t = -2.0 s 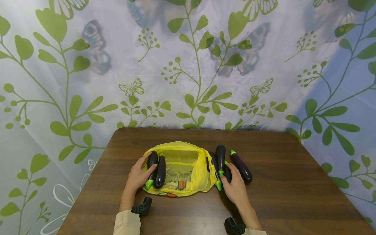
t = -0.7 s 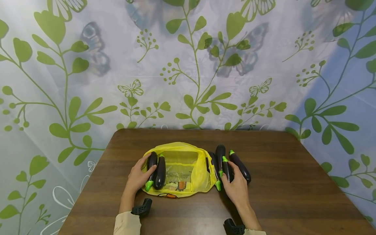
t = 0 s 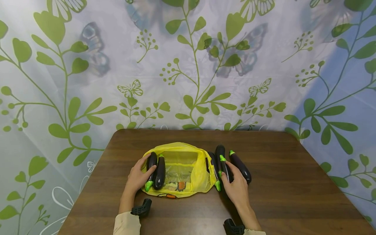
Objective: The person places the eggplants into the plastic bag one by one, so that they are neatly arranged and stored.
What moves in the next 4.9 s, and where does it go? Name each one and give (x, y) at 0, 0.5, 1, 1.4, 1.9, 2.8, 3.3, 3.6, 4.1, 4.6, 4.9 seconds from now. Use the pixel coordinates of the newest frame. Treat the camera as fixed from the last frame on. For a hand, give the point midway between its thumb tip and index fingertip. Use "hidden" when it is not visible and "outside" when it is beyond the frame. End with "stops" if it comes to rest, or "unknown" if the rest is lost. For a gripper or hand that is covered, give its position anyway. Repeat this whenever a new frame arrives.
dark purple eggplant with green stem: (226, 169) (226, 167) (227, 167) (226, 168) (224, 168) (216, 167) (216, 167) (212, 166) (210, 166) (208, 167) (205, 169)
right hand: (227, 168) (227, 168) (226, 167) (225, 166) (222, 167) (220, 170) (219, 169) (217, 170) (217, 172) (215, 171) (213, 172)

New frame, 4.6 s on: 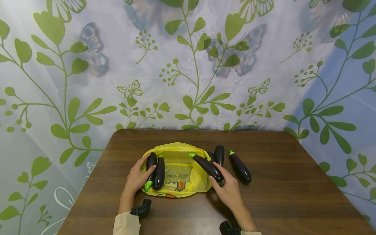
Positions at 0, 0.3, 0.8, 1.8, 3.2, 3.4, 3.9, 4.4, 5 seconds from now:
dark purple eggplant with green stem: (207, 167) (205, 169) (201, 169) (196, 169) (187, 170) (185, 169) (181, 170) (177, 170) (173, 171)
right hand: (214, 171) (212, 172) (209, 172) (202, 173) (192, 175) (191, 176) (188, 176) (183, 177) (178, 178)

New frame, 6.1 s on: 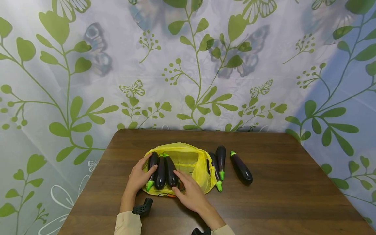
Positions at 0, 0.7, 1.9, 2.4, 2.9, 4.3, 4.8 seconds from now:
right hand: (175, 179) (177, 180) (181, 180) (182, 180) (183, 180) (184, 179) (185, 177)

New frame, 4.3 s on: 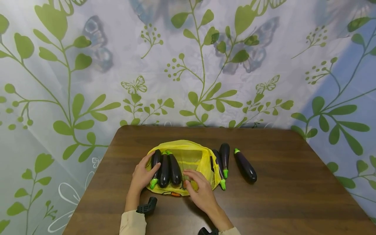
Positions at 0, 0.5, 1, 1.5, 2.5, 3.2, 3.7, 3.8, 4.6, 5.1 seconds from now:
right hand: (187, 178) (189, 177) (197, 173) (204, 170) (216, 165) (223, 163) (221, 163) (221, 163) (218, 165) (216, 166)

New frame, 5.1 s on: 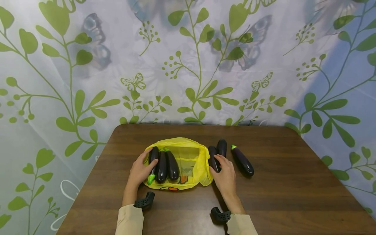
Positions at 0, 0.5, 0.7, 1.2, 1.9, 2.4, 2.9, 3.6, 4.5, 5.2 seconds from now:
dark purple eggplant with green stem: (215, 161) (215, 160) (215, 160) (216, 160) (218, 157) (218, 155) (216, 155) (212, 155) (205, 156) (200, 159)
right hand: (214, 162) (215, 161) (216, 161) (217, 160) (221, 157) (221, 156) (219, 156) (216, 157) (211, 159) (206, 162)

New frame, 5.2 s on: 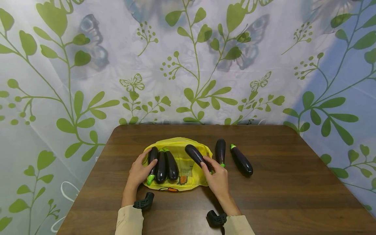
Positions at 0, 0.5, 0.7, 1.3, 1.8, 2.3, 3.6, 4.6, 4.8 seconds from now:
dark purple eggplant with green stem: (199, 159) (195, 159) (194, 160) (189, 159) (187, 158) (182, 163) stops
right hand: (205, 162) (202, 163) (201, 163) (197, 164) (193, 161) (188, 164) (190, 163) (208, 156) (209, 156)

